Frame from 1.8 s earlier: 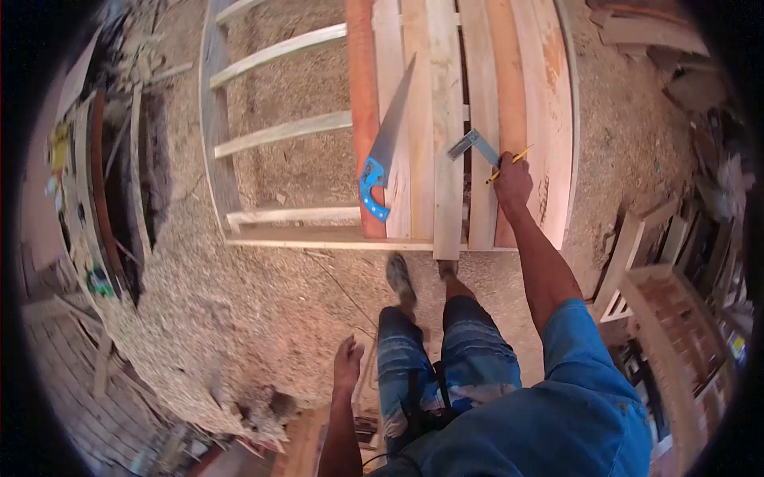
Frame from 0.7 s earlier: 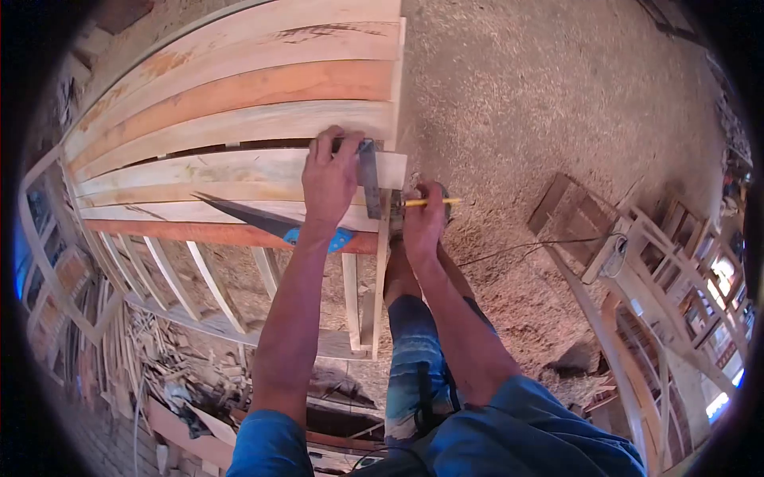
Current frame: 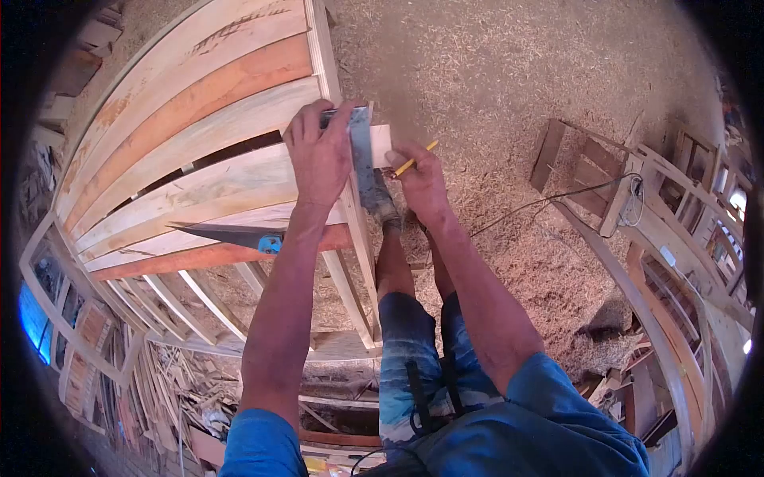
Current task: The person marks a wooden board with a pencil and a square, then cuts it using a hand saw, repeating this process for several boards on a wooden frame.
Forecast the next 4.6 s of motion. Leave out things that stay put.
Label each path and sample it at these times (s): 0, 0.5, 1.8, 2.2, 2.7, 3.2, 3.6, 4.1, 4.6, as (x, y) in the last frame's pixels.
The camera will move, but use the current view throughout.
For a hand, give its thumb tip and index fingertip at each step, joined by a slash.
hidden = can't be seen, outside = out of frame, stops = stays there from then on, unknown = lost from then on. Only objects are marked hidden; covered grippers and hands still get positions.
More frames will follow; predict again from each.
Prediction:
hand saw with blue handle: (242, 236) (242, 236) (242, 236) (242, 236) (242, 236) (233, 235) (222, 253) (324, 202) (425, 167)
metal try square: (362, 147) (372, 151) (377, 149) (376, 148) (299, 98) (196, 92) stops
yellow pencil: (414, 160) (445, 200) (405, 174) (397, 183) (480, 226) hidden hidden hidden hidden
pale wooden board with yellowish streaks: (209, 186) (213, 181) (217, 182) (214, 183) (187, 192) stops
left hand: (342, 131)/(353, 99) (358, 131)/(354, 104) (367, 140)/(358, 108) (367, 139)/(357, 108) (263, 101)/(245, 89) (245, 220)/(223, 245) (237, 238)/(223, 239) (344, 197)/(318, 181) (434, 146)/(389, 109)
right hand: (389, 156)/(388, 149) (436, 184)/(427, 180) (404, 184)/(406, 159) (399, 196)/(396, 169) (488, 274)/(486, 202) unknown

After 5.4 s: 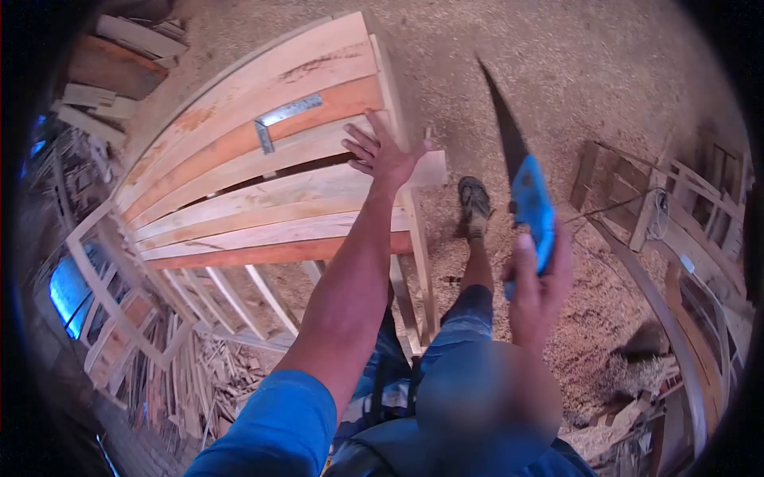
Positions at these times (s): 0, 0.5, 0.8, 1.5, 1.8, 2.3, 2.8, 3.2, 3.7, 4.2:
hand saw with blue handle: (517, 161) (441, 192) (447, 210) (453, 219) (431, 147) (438, 171) (439, 182) (454, 228) (454, 221) (450, 207)
right hand: (528, 234)/(541, 212) (460, 247)/(466, 231) (473, 276)/(476, 258) (478, 282)/(475, 272) (453, 181)/(454, 178) (461, 221)/(464, 217) (464, 237)/(464, 242) (478, 292)/(475, 289) (476, 285)/(478, 281) (476, 258)/(478, 259)

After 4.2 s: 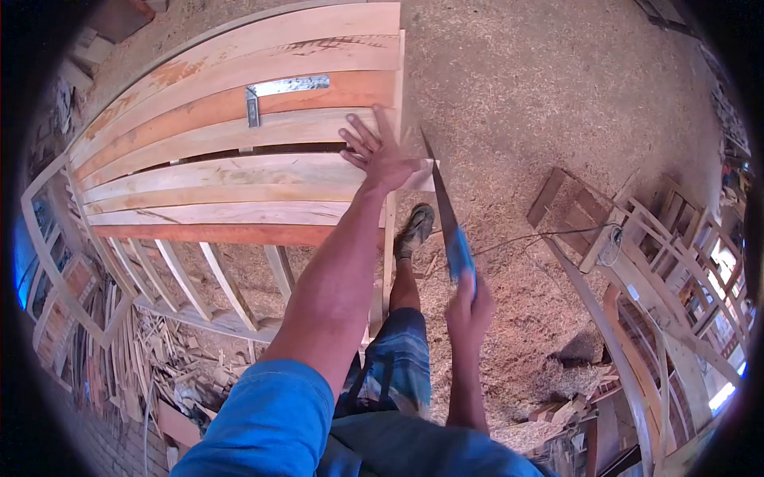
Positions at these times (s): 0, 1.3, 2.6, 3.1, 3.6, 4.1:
hand saw with blue handle: (448, 221) (437, 181) (443, 218) (443, 226) (442, 229) (438, 214)
right hand: (467, 271)/(463, 270) (449, 217)/(448, 222) (458, 269)/(454, 272) (462, 277)/(458, 282) (456, 283)/(454, 280) (451, 263)/(448, 265)

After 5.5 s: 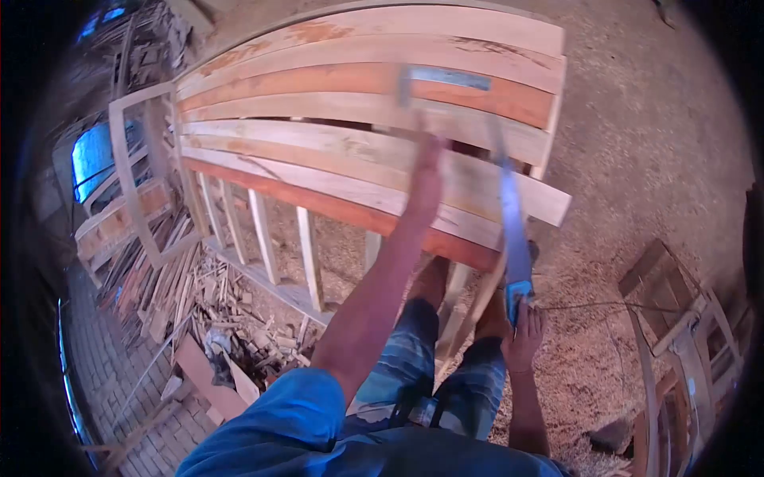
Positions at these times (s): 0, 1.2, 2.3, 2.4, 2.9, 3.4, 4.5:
hand saw with blue handle: (514, 233) (417, 223) stops
pale wooden board with yellowish streaks: (346, 143) (283, 136) (354, 141) stops
left hand: (434, 136)/(416, 118) (333, 125)/(320, 150) (311, 116)/(318, 123) (314, 117)/(319, 125) (326, 127)/(304, 146) (417, 135)/(409, 93) (444, 109)/(384, 73)
right hand: (511, 318)/(522, 297) (528, 209)/(573, 214) (487, 200)/(526, 189) (486, 202)/(526, 191) (485, 209)/(508, 192) (529, 177)/(544, 157) (607, 280)/(637, 239)

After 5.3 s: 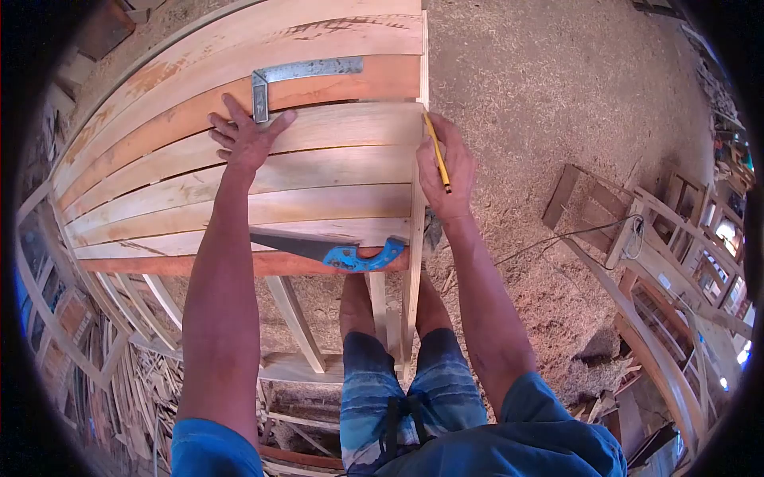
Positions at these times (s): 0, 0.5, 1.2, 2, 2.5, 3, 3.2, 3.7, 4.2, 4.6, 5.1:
metal try square: (295, 70) (295, 70) (295, 70) (293, 69) (411, 141) (452, 142) (454, 140) (459, 142) (461, 142) (453, 136) (274, 203)
yellow pencil: (437, 151) (433, 152) (435, 152) (383, 111) (534, 204) (501, 233) (511, 229) (507, 185) (494, 181) (579, 247) outside
plain beige wooden board: (205, 151) (205, 151) (205, 151) (205, 151) (240, 142) (246, 139) (247, 141) (236, 143) stops
right hand: (426, 142)/(433, 119) (426, 138)/(428, 116) (425, 139)/(425, 114) (386, 144)/(372, 113) (509, 196)/(525, 179) (486, 222)/(492, 210) (510, 206)/(503, 196) (505, 186)/(506, 170) (491, 182)/(489, 168) (586, 298)/(593, 244) outside/(623, 469)

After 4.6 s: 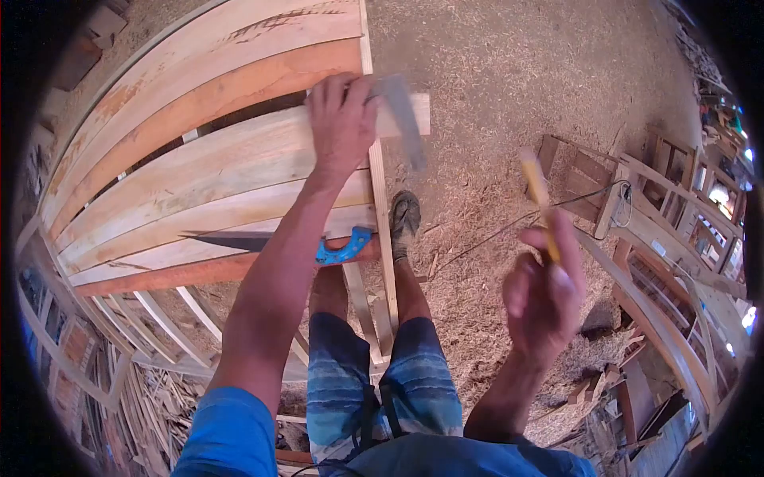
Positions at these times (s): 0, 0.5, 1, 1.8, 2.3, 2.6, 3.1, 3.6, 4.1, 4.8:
hand saw with blue handle: (265, 242) (265, 242) (269, 260) (290, 211) (570, 156) (494, 157) (447, 124) (441, 125) (427, 69) (465, 145)
metal try square: (403, 113) (237, 205) stops
yellow pencil: (543, 215) outside hidden hidden hidden hidden hidden hidden hidden hidden
plain beige wooden board: (203, 151) (203, 151) (203, 151) (203, 151) (185, 162) stops
left hand: (377, 101)/(372, 78) (254, 233)/(235, 240) (283, 251)/(284, 250) (336, 214)/(344, 213) (380, 134)/(361, 89) (356, 143)/(343, 90) (397, 99)/(322, 50) (402, 95)/(319, 48) unknown
right hand: (556, 273)/(561, 210) outside unknown

